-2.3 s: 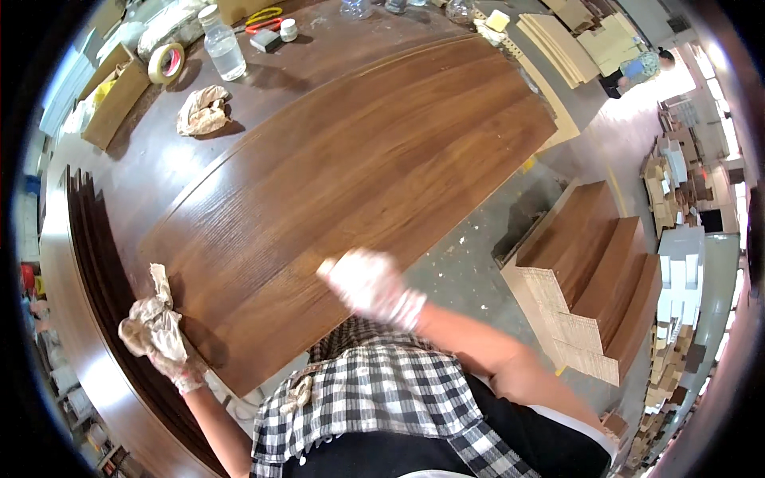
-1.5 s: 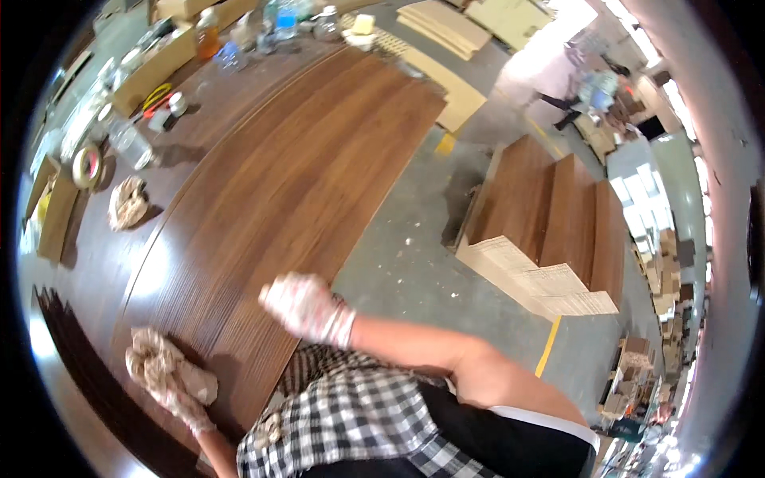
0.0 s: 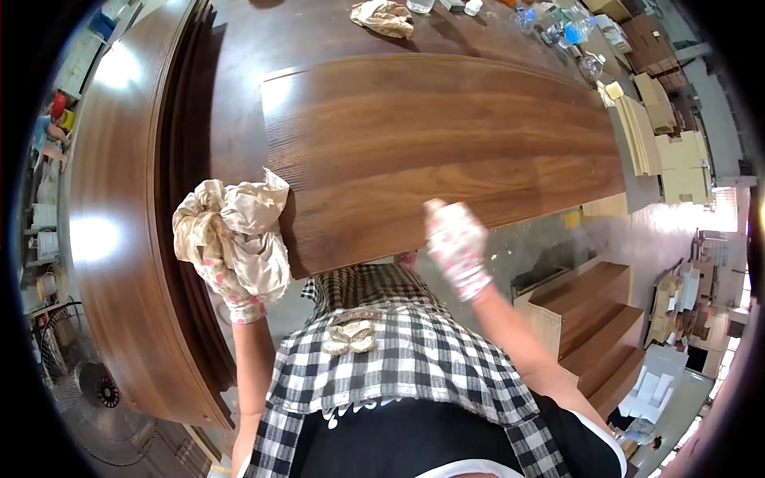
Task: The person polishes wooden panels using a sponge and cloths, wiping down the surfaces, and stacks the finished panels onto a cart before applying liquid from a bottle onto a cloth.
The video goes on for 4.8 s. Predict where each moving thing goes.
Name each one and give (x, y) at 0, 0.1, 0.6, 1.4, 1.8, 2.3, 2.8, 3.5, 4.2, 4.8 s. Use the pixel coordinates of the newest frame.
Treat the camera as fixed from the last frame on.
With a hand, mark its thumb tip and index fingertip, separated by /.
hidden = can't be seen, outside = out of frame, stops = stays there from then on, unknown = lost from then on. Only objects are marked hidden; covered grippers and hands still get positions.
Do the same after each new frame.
large off-white cloth: (239, 233) (236, 233) (237, 237) (225, 281) (206, 303) (180, 279) (294, 222) (557, 160) (548, 152) (555, 166)
small gray scraper: hidden hidden (520, 146) (428, 78) (366, 135) (278, 239) (566, 192) (508, 199) (612, 168) (576, 217)
left hand: (213, 228)/(205, 209) (205, 224)/(206, 207) (224, 246)/(224, 232) (222, 283)/(213, 277) (193, 315)/(183, 300) (180, 314)/(148, 311) (251, 230)/(237, 195) (495, 137)/(483, 115) (509, 148)/(477, 114) (519, 157)/(510, 132)
right hand: (429, 215)/(430, 217) (442, 214)/(442, 209) (523, 151)/(521, 149) (429, 83)/(427, 81) (338, 202)/(337, 201) (296, 251)/(291, 245) (567, 194)/(564, 194) (511, 211)/(511, 210) (612, 172)/(610, 169) (564, 215)/(561, 207)

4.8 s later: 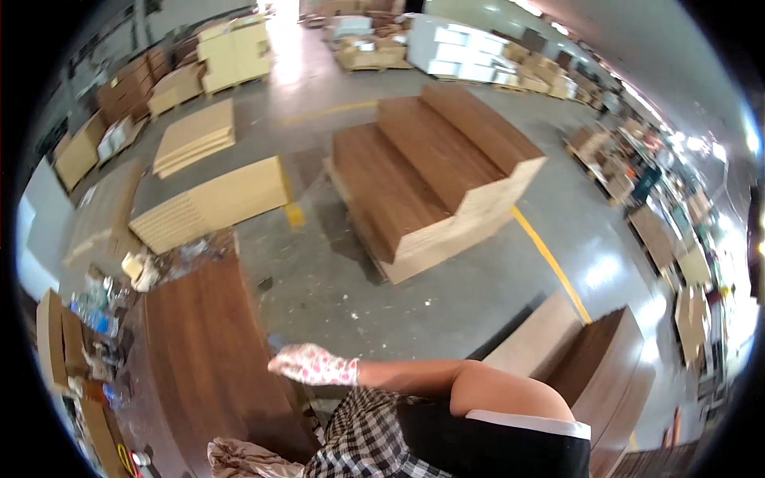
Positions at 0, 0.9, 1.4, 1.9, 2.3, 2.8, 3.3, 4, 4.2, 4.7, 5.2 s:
large off-white cloth: (249, 460) (268, 420) (244, 447) (265, 432) (264, 427) (178, 267) (182, 252) stops
small stained beige cloth: outside outside outside outside outside outside (187, 457) (227, 452) (228, 449) (215, 433) outside
left hand: (250, 443)/(230, 435) outside (269, 464)/(243, 459) outside outside outside outside/(201, 472) outside outside outside outside
right hand: (279, 371)/(273, 367) (266, 399)/(251, 395) (232, 436)/(212, 423) (265, 428)/(236, 429) (263, 428)/(235, 417) (170, 249)/(171, 233) (170, 388)/(140, 372) (221, 427)/(215, 427) (221, 426)/(201, 417) (206, 403)/(196, 401) outside/(183, 466)

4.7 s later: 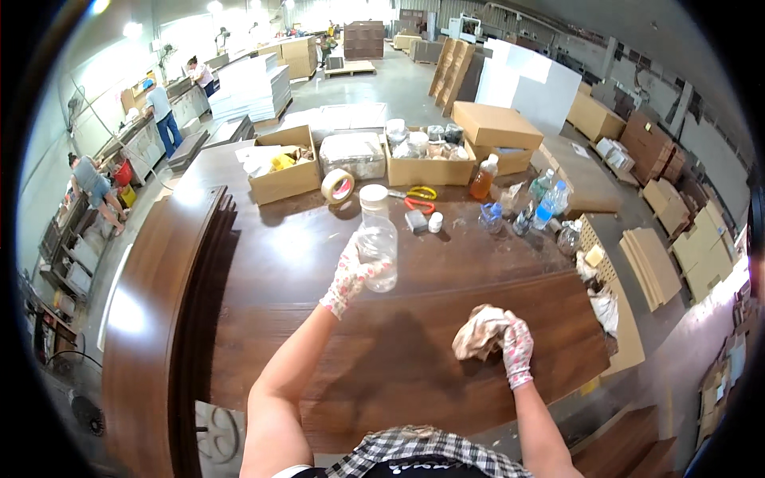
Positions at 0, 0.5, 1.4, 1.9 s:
small stained beige cloth: (482, 332) (483, 342) (534, 394) (554, 399)
clear bottle with white cap: (377, 241) (449, 355) (545, 398) (530, 403)
left hand: (387, 264)/(378, 233) (439, 377)/(448, 334) (496, 420)/(501, 385) (480, 419)/(494, 383)
right hand: (505, 328)/(504, 317) (500, 347)/(506, 318) (516, 397)/(529, 372) (555, 393)/(560, 375)

